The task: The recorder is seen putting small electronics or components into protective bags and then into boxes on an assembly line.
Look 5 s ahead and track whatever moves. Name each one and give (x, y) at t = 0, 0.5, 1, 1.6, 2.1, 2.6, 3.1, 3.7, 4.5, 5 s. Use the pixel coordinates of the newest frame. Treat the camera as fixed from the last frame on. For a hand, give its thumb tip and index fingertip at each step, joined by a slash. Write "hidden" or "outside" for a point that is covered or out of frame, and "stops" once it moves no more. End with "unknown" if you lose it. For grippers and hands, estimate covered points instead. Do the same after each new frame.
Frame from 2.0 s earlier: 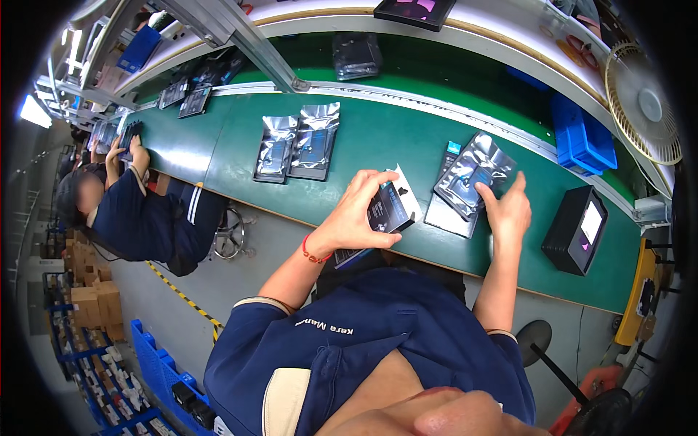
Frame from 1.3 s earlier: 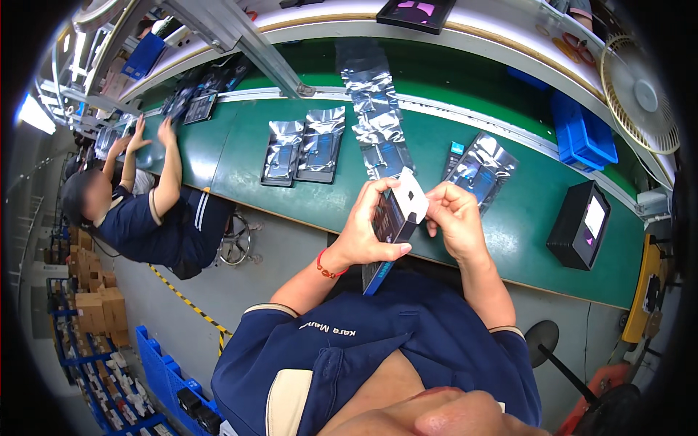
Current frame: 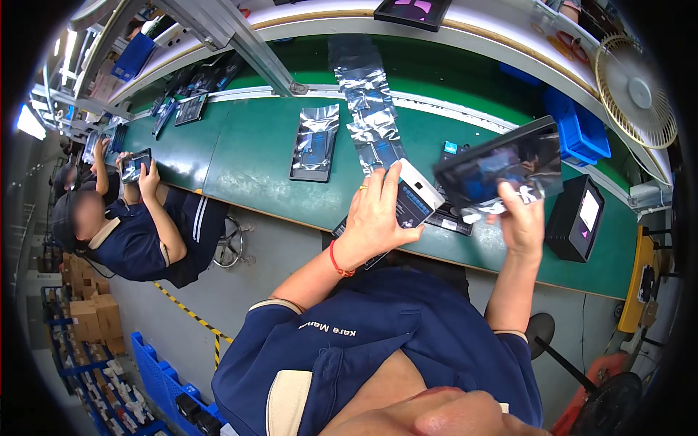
black and blue retail box: (401, 205) (403, 211) (399, 212) (402, 207) (401, 207) (399, 201) (399, 194) (413, 206) (463, 181) (463, 181)
black and blue retail box: (450, 216) (450, 216) (450, 216) (450, 216) (450, 216) (450, 216) (450, 216) (450, 216) (450, 216) (474, 198)
black tray with bagged component: (499, 169) (457, 177) (460, 169) (440, 173) (420, 175) hidden hidden hidden hidden hidden
left hand: (415, 226)/(396, 163) (412, 223)/(393, 166) (415, 226)/(399, 160) (416, 222)/(391, 155) (416, 222)/(388, 150) (412, 220)/(397, 150) (414, 213)/(394, 157) (426, 227)/(407, 158) (464, 199)/(434, 139) (451, 201)/(438, 173)
right hand: (499, 182)/(499, 173) (453, 185)/(460, 172) (452, 185)/(455, 176) (452, 168)/(459, 171) (422, 192)/(436, 172) (411, 221)/(413, 184) (419, 205)/(418, 172) (432, 192)/(433, 195) (473, 165)/(493, 146) (468, 187)/(493, 166)

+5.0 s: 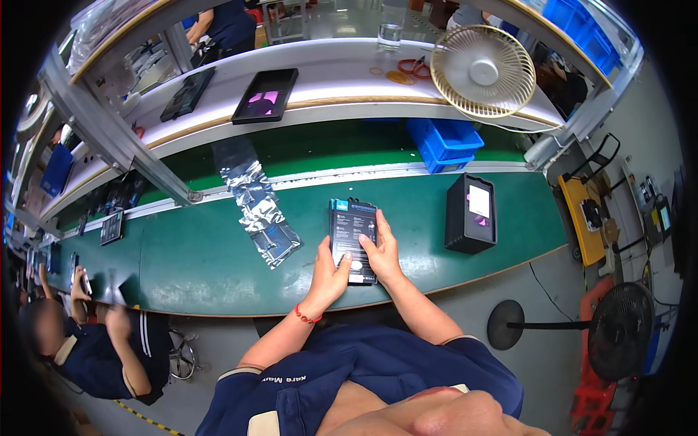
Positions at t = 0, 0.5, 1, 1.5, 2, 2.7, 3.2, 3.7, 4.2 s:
black and blue retail box: (353, 234) (167, 226) (159, 246) (159, 246) (159, 246) (159, 246) (159, 246) (159, 246) hidden
black and blue retail box: (361, 245) (176, 228) (174, 250) (174, 250) (174, 250) (174, 250) (174, 250) (174, 250) hidden
black plastic tray with leaflet: (478, 210) (478, 208) (480, 210) (478, 209) (442, 213) (369, 235) (418, 220) (449, 227) (449, 227)
black plastic tray with leaflet: hidden hidden hidden hidden hidden hidden (348, 235) (351, 237) (383, 224)
left hand: (348, 255)/(330, 236) (169, 257)/(161, 229) (257, 236)/(241, 219) (462, 255)/(451, 211) (415, 219)/(418, 220) (355, 235)/(351, 248) (338, 231)/(334, 243) (341, 236)/(340, 243) (317, 234)/(316, 246)
right hand: (361, 237)/(378, 210) (455, 213)/(485, 197) (461, 228)/(491, 209) (458, 234)/(487, 214) (430, 247)/(463, 206) (359, 244)/(377, 256) (398, 232)/(419, 238) (344, 235)/(358, 246) (371, 224)/(384, 231)

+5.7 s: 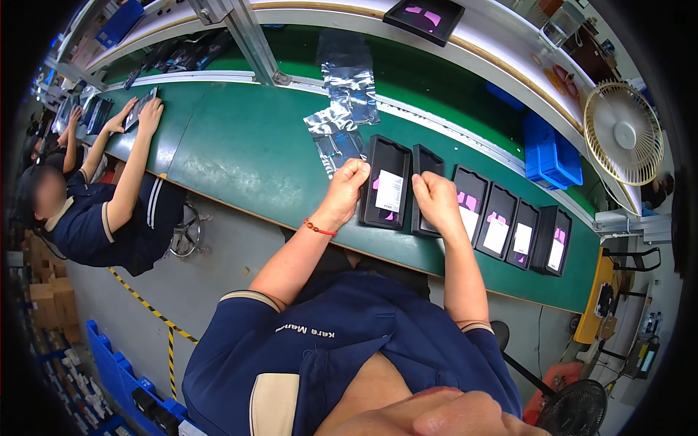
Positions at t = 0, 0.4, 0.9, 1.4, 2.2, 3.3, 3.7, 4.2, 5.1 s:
black plastic tray with leaflet: (523, 233) (523, 233) (523, 233) (523, 233) (523, 233) (523, 233) (523, 233) (528, 234) (457, 181)
black plastic tray with leaflet: (497, 220) (497, 220) (497, 220) (497, 220) (497, 220) (497, 220) (497, 220) (501, 225) (417, 187)
black plastic tray with leaflet: (428, 187) (424, 200) (424, 200) (424, 200) (424, 200) (424, 200) (424, 200) (438, 202) (311, 159)
black plastic tray with leaflet: (386, 183) (383, 189) (392, 185) (363, 177) (364, 182) (310, 165) (318, 166) (265, 147) (265, 147)
black plastic tray with leaflet: hidden hidden (368, 188) (323, 192) (314, 193) (246, 146) stops
silver antistatic bag with component: (337, 142) (337, 142) (328, 135) (249, 161) (303, 183) (248, 142) stops
silver antistatic bag with component: hidden hidden hidden (351, 100) (351, 100) (373, 104) (323, 155) (266, 140) (266, 140)
left hand: (367, 166)/(369, 174) (365, 173)/(371, 180) (354, 164)/(350, 152) (288, 202)/(275, 165) (362, 220)/(330, 188) (333, 208)/(312, 174) (317, 198)/(297, 163) (403, 253)/(414, 215) (377, 145)/(374, 112)
right hand: (415, 175)/(425, 192) (368, 177)/(380, 193) (394, 171)/(407, 191) (357, 168)/(372, 181) (364, 223)/(368, 189) (392, 130)/(382, 112) (306, 207)/(325, 158) (487, 251)/(505, 220) (410, 144)/(418, 114)

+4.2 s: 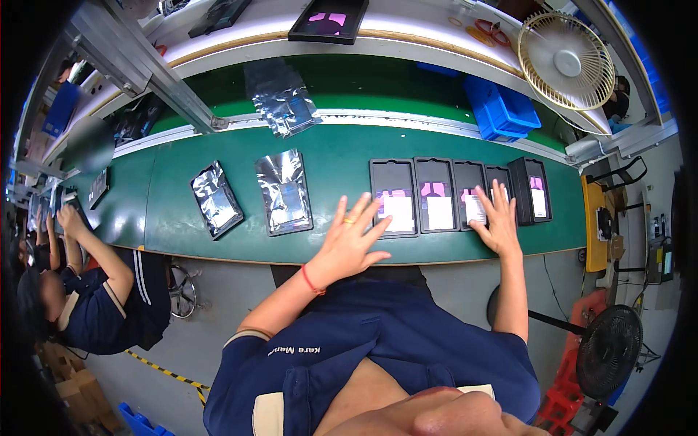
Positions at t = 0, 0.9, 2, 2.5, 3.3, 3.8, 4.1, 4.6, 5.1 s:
black plastic tray with leaflet: (499, 194) (394, 178) (394, 178) (394, 178) (394, 178) (394, 178) (394, 178) (391, 201) (259, 191)
black plastic tray with leaflet: (471, 194) (371, 189) (371, 189) (371, 189) (371, 189) (371, 189) (371, 189) (345, 199) (221, 188)
black plastic tray with leaflet: (435, 195) (435, 195) (435, 195) (435, 195) (435, 195) (435, 195) (435, 195) (296, 197) (191, 195)
black plastic tray with leaflet: (394, 197) (255, 201) stops
silver antistatic bag with component: (291, 112) (285, 112) (287, 184) (151, 210) stops
silver antistatic bag with component: hidden hidden (275, 106) (331, 181) (326, 183) (326, 183) (326, 183) (298, 189) (189, 190)
silver antistatic bag with component: hidden hidden hidden (276, 103) (266, 108) (271, 108) (385, 167) (345, 185) (220, 176)
silver antistatic bag with component: hidden hidden hidden hidden hidden (301, 98) (403, 107) (393, 189) (255, 180)
left hand: (382, 253)/(381, 214) (326, 158)/(313, 128) (306, 226)/(295, 193) (293, 160)/(283, 137) (278, 134)/(275, 104) (275, 131)/(271, 108) (378, 196)/(393, 171) (375, 226)/(358, 189) (239, 213)/(228, 183)
right hand: (467, 222)/(474, 187) (356, 147)/(355, 116) (284, 129)/(272, 110) (351, 207)/(338, 192) (317, 97)/(322, 100) (302, 93)/(311, 94) (418, 114)/(425, 119) (399, 202)/(418, 182) (256, 199)/(265, 192)

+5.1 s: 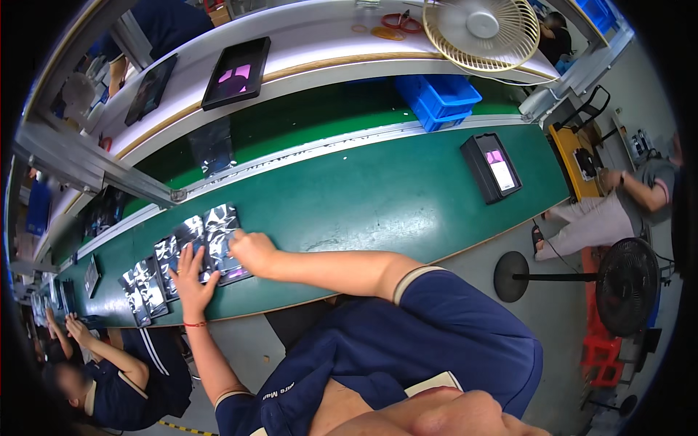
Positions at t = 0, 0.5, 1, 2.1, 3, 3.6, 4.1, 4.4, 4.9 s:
black plastic tray with leaflet: (228, 251) (211, 254) stops
black plastic tray with leaflet: (196, 255) (182, 259) stops
black plastic tray with leaflet: (495, 167) (495, 167) (491, 167) (384, 190) (381, 196) (381, 196) (381, 196) (375, 192) (384, 183)
black plastic tray with leaflet: hidden hidden hidden hidden (309, 232) (333, 218) stops
black plastic tray with leaflet: hidden hidden hidden hidden hidden hidden (265, 242) (262, 245) (251, 234)
silver antistatic bag with component: (193, 244) (181, 250) stops
silver antistatic bag with component: (224, 240) (209, 244) stops
left hand: (219, 273)/(202, 248) (210, 259)/(187, 235) (447, 226)/(444, 192) (371, 194)/(371, 201) (299, 221)/(305, 228) (270, 230)/(276, 238) (242, 239)/(250, 246) (282, 246)/(261, 232) (294, 240)/(269, 214)
right hand: (231, 257)/(237, 248) (396, 172)/(411, 135) (477, 183)/(489, 185) (382, 223)/(400, 223) (311, 221)/(336, 222) (292, 233)/(319, 228) (274, 229)/(292, 230) (352, 204)/(362, 190) (382, 214)/(385, 177)

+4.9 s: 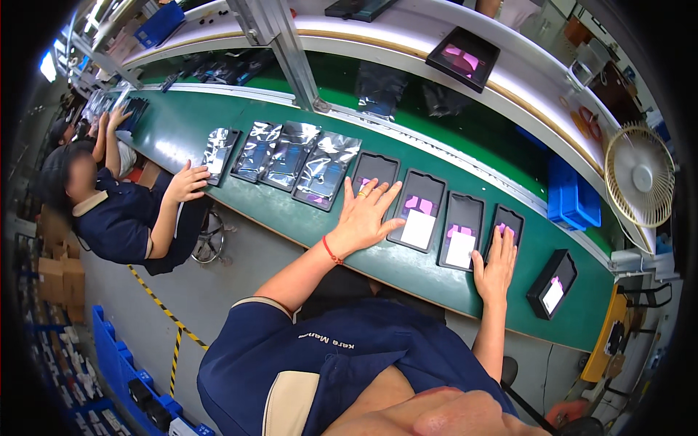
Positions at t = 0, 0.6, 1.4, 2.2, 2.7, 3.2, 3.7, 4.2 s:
black plastic tray with leaflet: (504, 234) (512, 225) (512, 225) (512, 225) (512, 225) (503, 246) (426, 216) (328, 174)
black plastic tray with leaflet: (461, 231) (461, 231) (461, 231) (461, 231) (461, 231) (467, 234) (385, 195) (288, 158)
black plastic tray with leaflet: (417, 211) (417, 211) (417, 211) (417, 211) (417, 211) (417, 211) (343, 187) (250, 155)
black plastic tray with leaflet: (372, 187) (360, 196) stops
silver antistatic bag with component: (378, 96) (374, 108) (373, 154) (360, 193) stops
silver antistatic bag with component: hidden (429, 124) (426, 206) (417, 209) (417, 209) (417, 209) (346, 180) (252, 148)
silver antistatic bag with component: hidden hidden (380, 89) (376, 88) (398, 102) (470, 222) (388, 186) (287, 149)
silver antistatic bag with component: hidden hidden (417, 137) (420, 127) (464, 138) (502, 238) (429, 207) (330, 166)
left hand: (401, 220)/(397, 184) (370, 127)/(389, 100) (359, 176)/(384, 159) (391, 115)/(385, 89) (396, 124)/(411, 108) (469, 279)/(476, 236) (401, 238)/(391, 205) (313, 165)/(307, 156)
right hand: (476, 254)/(500, 229) (447, 138)/(437, 102) (424, 228)/(430, 204) (395, 163)/(405, 122) (474, 176)/(470, 152) (470, 281)/(488, 253) (403, 251)/(411, 225) (437, 219)/(458, 194)

